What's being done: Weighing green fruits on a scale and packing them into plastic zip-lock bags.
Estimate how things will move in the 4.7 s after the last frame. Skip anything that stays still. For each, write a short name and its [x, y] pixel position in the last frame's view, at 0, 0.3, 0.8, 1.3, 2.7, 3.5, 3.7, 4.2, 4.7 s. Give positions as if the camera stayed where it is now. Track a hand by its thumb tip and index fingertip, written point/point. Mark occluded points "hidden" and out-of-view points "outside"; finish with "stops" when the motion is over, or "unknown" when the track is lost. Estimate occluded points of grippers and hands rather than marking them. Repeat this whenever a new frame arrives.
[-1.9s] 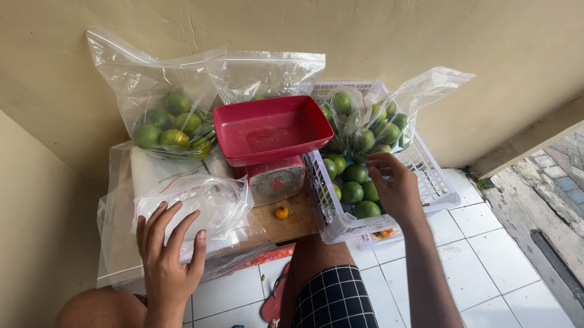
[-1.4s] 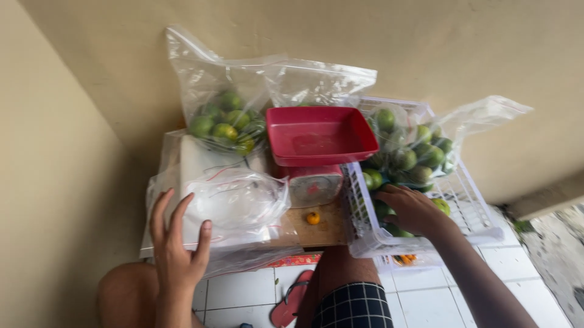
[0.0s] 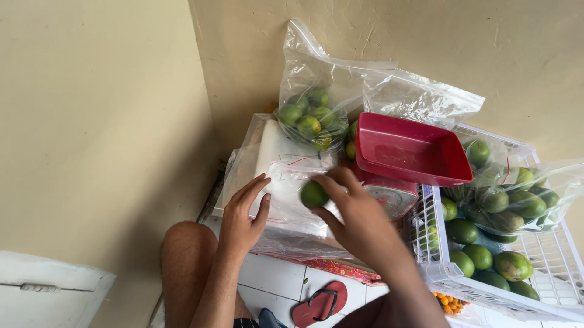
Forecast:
dark green citrus fruit: [314, 194] [282, 186] stops
green citrus fruit with yellow spot: hidden hidden hidden hidden [499, 224] [300, 189] [302, 187] stops
left hand: [267, 195]/[271, 179] [269, 195]/[270, 175] [266, 196]/[268, 177] [269, 197]/[272, 179] [271, 200]/[273, 181] [271, 198]/[273, 175] [273, 199]/[273, 175] [271, 197]/[273, 179] [413, 247]/[430, 244]
right hand: [318, 212]/[315, 178] [285, 196]/[281, 181] [388, 230]/[382, 217] [488, 242]/[484, 241] [484, 239]/[512, 214] [307, 206]/[299, 177] [305, 205]/[299, 172] [485, 222]/[483, 213] outside/[564, 237]

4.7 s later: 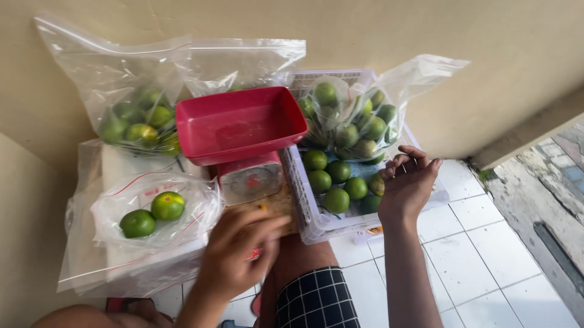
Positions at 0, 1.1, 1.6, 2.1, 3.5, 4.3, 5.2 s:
green citrus fruit with yellow spot: [168, 206] [168, 206] [168, 206] [168, 206] [168, 206] [168, 206] [240, 104]
round green citrus fruit: [337, 200] [338, 201] [350, 182] [348, 172] [196, 261] [112, 252] [110, 240]
yellowish green citrus fruit: [377, 184] [377, 184] [377, 184] [377, 184] [371, 172] [389, 182] [389, 182]
left hand: [266, 232]/[281, 221] [339, 215]/[326, 192] [352, 195]/[345, 170] [352, 190]/[352, 164] [213, 273]/[198, 242] [130, 268]/[106, 234] [131, 252]/[95, 223]
right hand: [438, 157]/[403, 150] [359, 171]/[373, 174] [356, 169]/[369, 171] [379, 155]/[379, 158] [357, 185]/[360, 162] [238, 215]/[218, 203] [240, 133]/[232, 93]

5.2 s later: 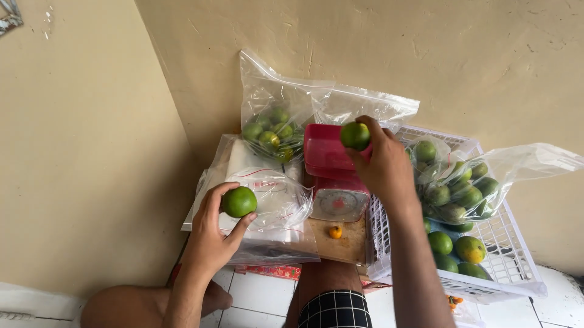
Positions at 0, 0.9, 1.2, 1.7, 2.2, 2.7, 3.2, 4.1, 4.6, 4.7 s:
dark green citrus fruit: [246, 201] [246, 201] [246, 201] [251, 201] [322, 136] [338, 159] stops
green citrus fruit with yellow spot: [355, 136] [365, 148] stops
round green citrus fruit: [239, 201] [335, 145] [341, 142] stops
left hand: [252, 215]/[238, 186] [331, 148]/[334, 121] [252, 177]/[247, 156] [217, 197]/[215, 186] [222, 189]/[219, 180] [242, 182]/[236, 168] [415, 228]/[421, 218] [417, 232]/[433, 202] [415, 233]/[430, 199] [414, 231]/[425, 198]
right hand: [349, 157]/[354, 126] [373, 160]/[375, 141] [273, 203]/[266, 191] [251, 218]/[251, 189] [318, 151]/[325, 127] [386, 170]/[390, 149] [465, 229]/[463, 221] [469, 230]/[467, 223] [453, 231]/[471, 225] [448, 232]/[469, 227]

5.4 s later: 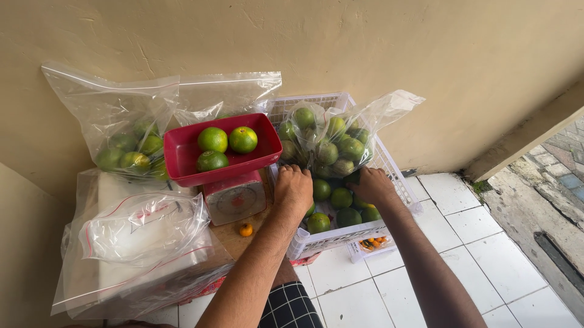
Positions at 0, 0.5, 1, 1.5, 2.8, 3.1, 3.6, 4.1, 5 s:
dark green citrus fruit: [352, 178] [356, 175] [370, 175] [369, 181] [366, 183] [371, 181] [249, 145] [248, 155] [248, 155]
large green citrus fruit: hidden hidden hidden [317, 181] [191, 153] [189, 155] [191, 155] [189, 156] [187, 156]
left hand: [311, 187]/[301, 176] [302, 187]/[300, 183] [300, 189]/[298, 183] [329, 188]/[311, 173] [195, 156]/[188, 135] [191, 156]/[189, 140] [192, 162]/[191, 143] [190, 161]/[189, 142] [318, 212]/[320, 192]
right hand: [347, 184]/[362, 178] [342, 183]/[371, 171] [352, 184]/[382, 169] [357, 181]/[369, 170] [362, 191]/[363, 169] [361, 192]/[375, 169] [252, 157]/[250, 131] [280, 152]/[256, 143] [371, 188]/[366, 191]

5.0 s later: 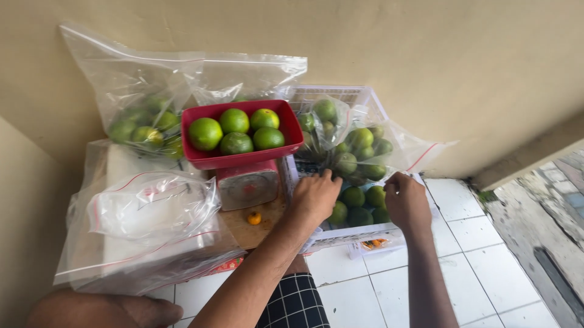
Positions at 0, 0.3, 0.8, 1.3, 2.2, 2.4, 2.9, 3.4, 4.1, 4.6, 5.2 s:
green citrus fruit with pale patch: [337, 212] [337, 212] [337, 212] [337, 212] [336, 210] [346, 189] [310, 150] [202, 142] [202, 154] stops
left hand: [332, 205]/[336, 185] [323, 201]/[329, 183] [321, 203]/[329, 183] [335, 197]/[337, 173] [255, 231]/[264, 219] [167, 246]/[177, 238] [85, 235]/[75, 218] [90, 225]/[81, 211] [92, 223]/[89, 211] [97, 223]/[99, 212] [62, 245]/[67, 235]
right hand: [391, 187]/[384, 189] [386, 192]/[380, 185] [380, 193]/[383, 185] [363, 199]/[369, 200] [335, 220]/[339, 200] [351, 190]/[343, 178] [310, 158]/[308, 135] [196, 153]/[196, 125] [262, 150]/[257, 134] [341, 203]/[340, 194] [344, 197]/[346, 191]

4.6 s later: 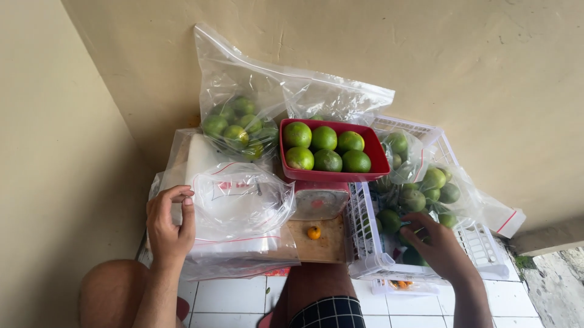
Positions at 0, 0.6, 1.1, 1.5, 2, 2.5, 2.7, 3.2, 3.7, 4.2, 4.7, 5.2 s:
green citrus fruit with pale patch: [299, 159] [299, 159] [299, 159] [299, 159] [299, 159] [299, 159] [299, 159] [299, 159] [296, 155] [345, 125] [240, 197] [208, 190]
open clear zip-lock bag: [243, 200] [243, 200] [243, 200] [243, 200] [243, 200] [243, 200] [243, 200] [243, 200] [243, 200] [243, 200] [230, 197] [230, 193]
left hand: [185, 200]/[188, 191] [158, 214]/[160, 206] [163, 215]/[166, 206] [165, 211]/[168, 199] [183, 207]/[183, 195] [190, 203]/[189, 191] [190, 203]/[190, 192] [202, 212]/[192, 192] [203, 212]/[196, 192] [201, 212]/[195, 193] [208, 206]/[194, 187] [206, 204]/[193, 187]
right hand: [404, 232]/[402, 223] [411, 227]/[410, 220] [412, 227]/[411, 221] [414, 226]/[414, 220] [415, 225]/[413, 219] [432, 221]/[432, 218] [434, 223]/[435, 210] [377, 186]/[372, 171] [301, 162]/[282, 144] [351, 131]/[341, 102] [241, 216]/[230, 182] [230, 204]/[223, 182]

